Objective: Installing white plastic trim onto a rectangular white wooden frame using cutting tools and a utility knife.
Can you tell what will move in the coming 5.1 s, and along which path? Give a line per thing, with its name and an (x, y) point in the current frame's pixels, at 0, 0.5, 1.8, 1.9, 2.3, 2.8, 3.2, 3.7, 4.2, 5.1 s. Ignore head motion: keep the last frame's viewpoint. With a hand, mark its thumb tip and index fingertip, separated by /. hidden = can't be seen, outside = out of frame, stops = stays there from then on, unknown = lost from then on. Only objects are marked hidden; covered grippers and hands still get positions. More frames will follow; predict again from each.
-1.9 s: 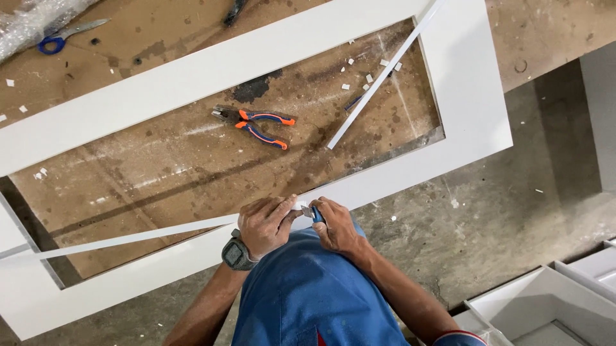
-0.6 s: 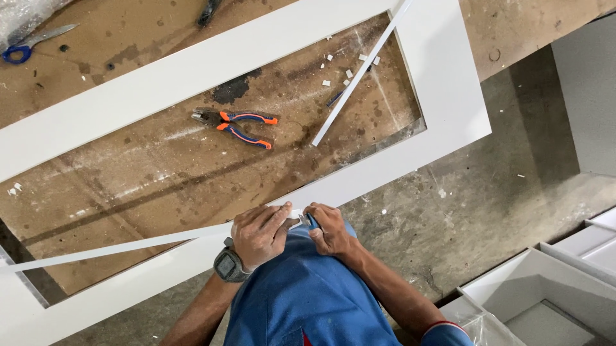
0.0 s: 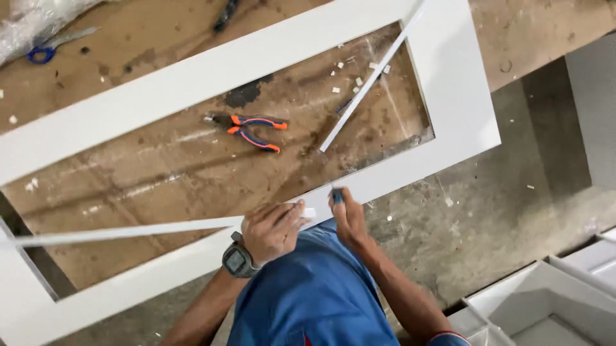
blue and black utility knife: (337, 197) (323, 221) (297, 147) stops
long white plastic trim strip: (144, 230) (143, 237) (123, 223) (125, 225) (220, 195) (263, 201) (256, 209) (242, 214) stops
left hand: (303, 218)/(304, 203) (302, 220)/(300, 204) (330, 207)/(328, 193) (329, 200)/(326, 185) (284, 181)/(283, 166) (250, 212)/(245, 210) (210, 227)/(207, 220) (104, 268)/(89, 309) (105, 263)/(82, 308) (105, 272)/(82, 309)
right hand: (338, 201)/(333, 194) (321, 229)/(316, 218) (340, 161)/(333, 152) (340, 176)/(332, 170) (407, 146)/(410, 135) (404, 181)/(400, 174) (333, 180)/(327, 176) (325, 178)/(311, 174) (332, 173)/(316, 169) (315, 181)/(298, 181)

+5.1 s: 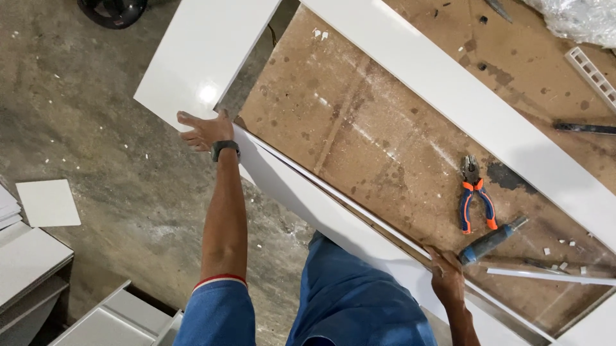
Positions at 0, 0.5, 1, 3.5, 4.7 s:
long white plastic trim strip: (371, 216) (373, 221) (374, 219) (364, 241) (410, 272)
left hand: (222, 112)/(176, 115) (226, 112)/(177, 111) (231, 114)/(179, 116) (237, 176)/(239, 163) (486, 302)/(507, 304)
right hand: (436, 261)/(427, 246) (430, 265)/(421, 250) (433, 259)/(422, 246) (489, 289)/(491, 292) outside

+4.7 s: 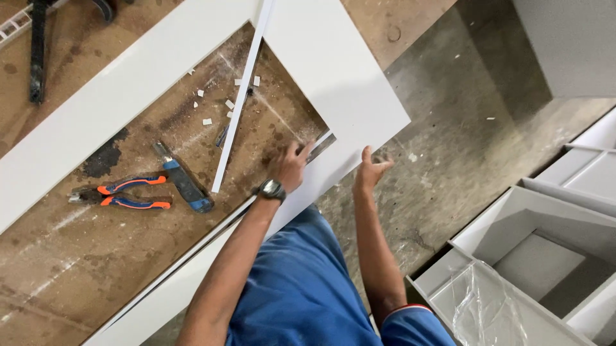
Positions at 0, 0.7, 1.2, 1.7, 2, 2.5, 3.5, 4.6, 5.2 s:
long white plastic trim strip: (212, 235) (197, 233) (190, 232) (206, 235) (224, 232) (224, 225) (213, 225) (180, 220) (147, 233)
white rectangular wooden frame: (159, 178) (158, 171) (164, 170) (186, 175) (195, 174) (190, 166) (149, 159) (99, 154) (111, 157)
left hand: (298, 160)/(309, 141) (328, 136)/(330, 138) (329, 136)/(337, 129) (332, 143)/(340, 129) (338, 145)/(343, 137) (333, 137)/(337, 122) (315, 142)/(322, 122) (304, 112)/(306, 104) (297, 144)/(280, 133)
right hand: (368, 149)/(385, 151) (378, 152)/(365, 153) (378, 153)/(365, 155) (381, 150)/(368, 145) (381, 144)/(368, 139) (381, 141)/(369, 136) (365, 140)/(350, 140) (359, 136)/(353, 133) (261, 163)/(254, 156)

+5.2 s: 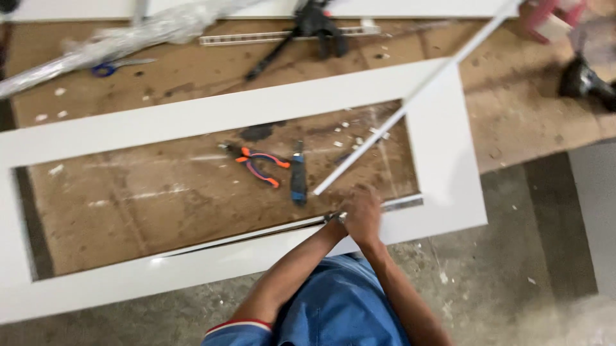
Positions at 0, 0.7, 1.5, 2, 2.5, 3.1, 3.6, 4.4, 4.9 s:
orange and blue pliers: (255, 161) (234, 191) (447, 225) (435, 222) (430, 222) (438, 223) (439, 229) (433, 233) (437, 244)
long white plastic trim strip: (236, 237) (229, 253) (298, 241) (297, 243) (299, 244) (299, 245) (297, 244) (283, 245) (277, 250)
left hand: (377, 199)/(364, 187) (295, 244)/(292, 225) (400, 198)/(401, 194) (399, 199)/(401, 195) (397, 199)/(400, 194) (396, 199)/(398, 193) (396, 196)/(398, 192) (392, 196)/(393, 198) (394, 193)/(395, 192)
right hand: (350, 203)/(347, 196) (253, 214)/(252, 196) (430, 255)/(422, 236) (417, 252)/(412, 242) (415, 248)/(411, 235) (420, 249)/(415, 233) (411, 249)/(414, 244) (404, 241)/(404, 239) (413, 264)/(413, 261)

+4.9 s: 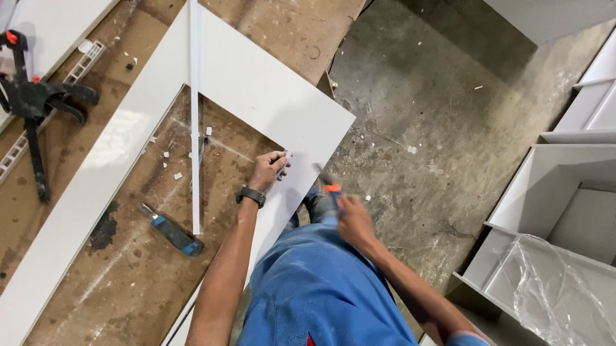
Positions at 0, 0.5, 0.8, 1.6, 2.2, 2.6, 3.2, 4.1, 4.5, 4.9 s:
orange and blue pliers: (333, 190) (321, 190) (309, 180) (310, 181) (311, 184) (306, 183) (332, 131) (323, 79) (299, 32) (278, 38)
long white plastic trim strip: (200, 286) (200, 289) (199, 287) (198, 283) (200, 287) (200, 284) (202, 271) (182, 267) (184, 263) (195, 269)
white rectangular wooden frame: (149, 211) (149, 211) (149, 211) (149, 211) (149, 211) (149, 211) (149, 211) (149, 211) (149, 211) (163, 209)
left hand: (285, 157)/(288, 154) (289, 161)/(290, 154) (289, 162)/(290, 153) (292, 166)/(292, 156) (292, 168)/(293, 158) (289, 165)/(290, 157) (286, 155)/(285, 148) (295, 155)/(294, 151) (293, 148)/(295, 144) (297, 148)/(297, 143)
right hand: (339, 210)/(339, 205) (343, 220)/(329, 207) (337, 202)/(324, 195) (336, 200)/(325, 190) (332, 202)/(327, 198) (320, 204)/(320, 200) (340, 156)/(344, 158) (335, 110)/(343, 100) (318, 72)/(326, 48) (339, 139)/(330, 146)

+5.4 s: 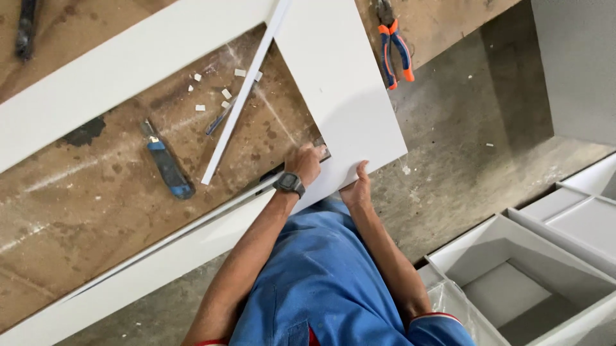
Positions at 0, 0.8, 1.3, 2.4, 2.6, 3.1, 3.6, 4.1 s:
long white plastic trim strip: (159, 245) (154, 248) (154, 242) (135, 235) (131, 232) (120, 234) (120, 238) (132, 227)
white rectangular wooden frame: (149, 168) (154, 167) (153, 163) (108, 172) (103, 170) (102, 154) (120, 155) (120, 155)
left hand: (318, 154)/(323, 149) (319, 158)/(327, 147) (319, 158)/(324, 151) (322, 164)/(321, 163) (313, 164)/(314, 154) (230, 190)/(230, 180) (288, 176)/(288, 172) (299, 161)/(298, 159)
right hand: (367, 161)/(351, 155) (367, 157)/(358, 150) (369, 156)/(355, 149) (366, 166)/(346, 161) (366, 164)/(352, 160) (320, 155)/(328, 132) (301, 174)/(306, 127) (321, 187)/(311, 142)

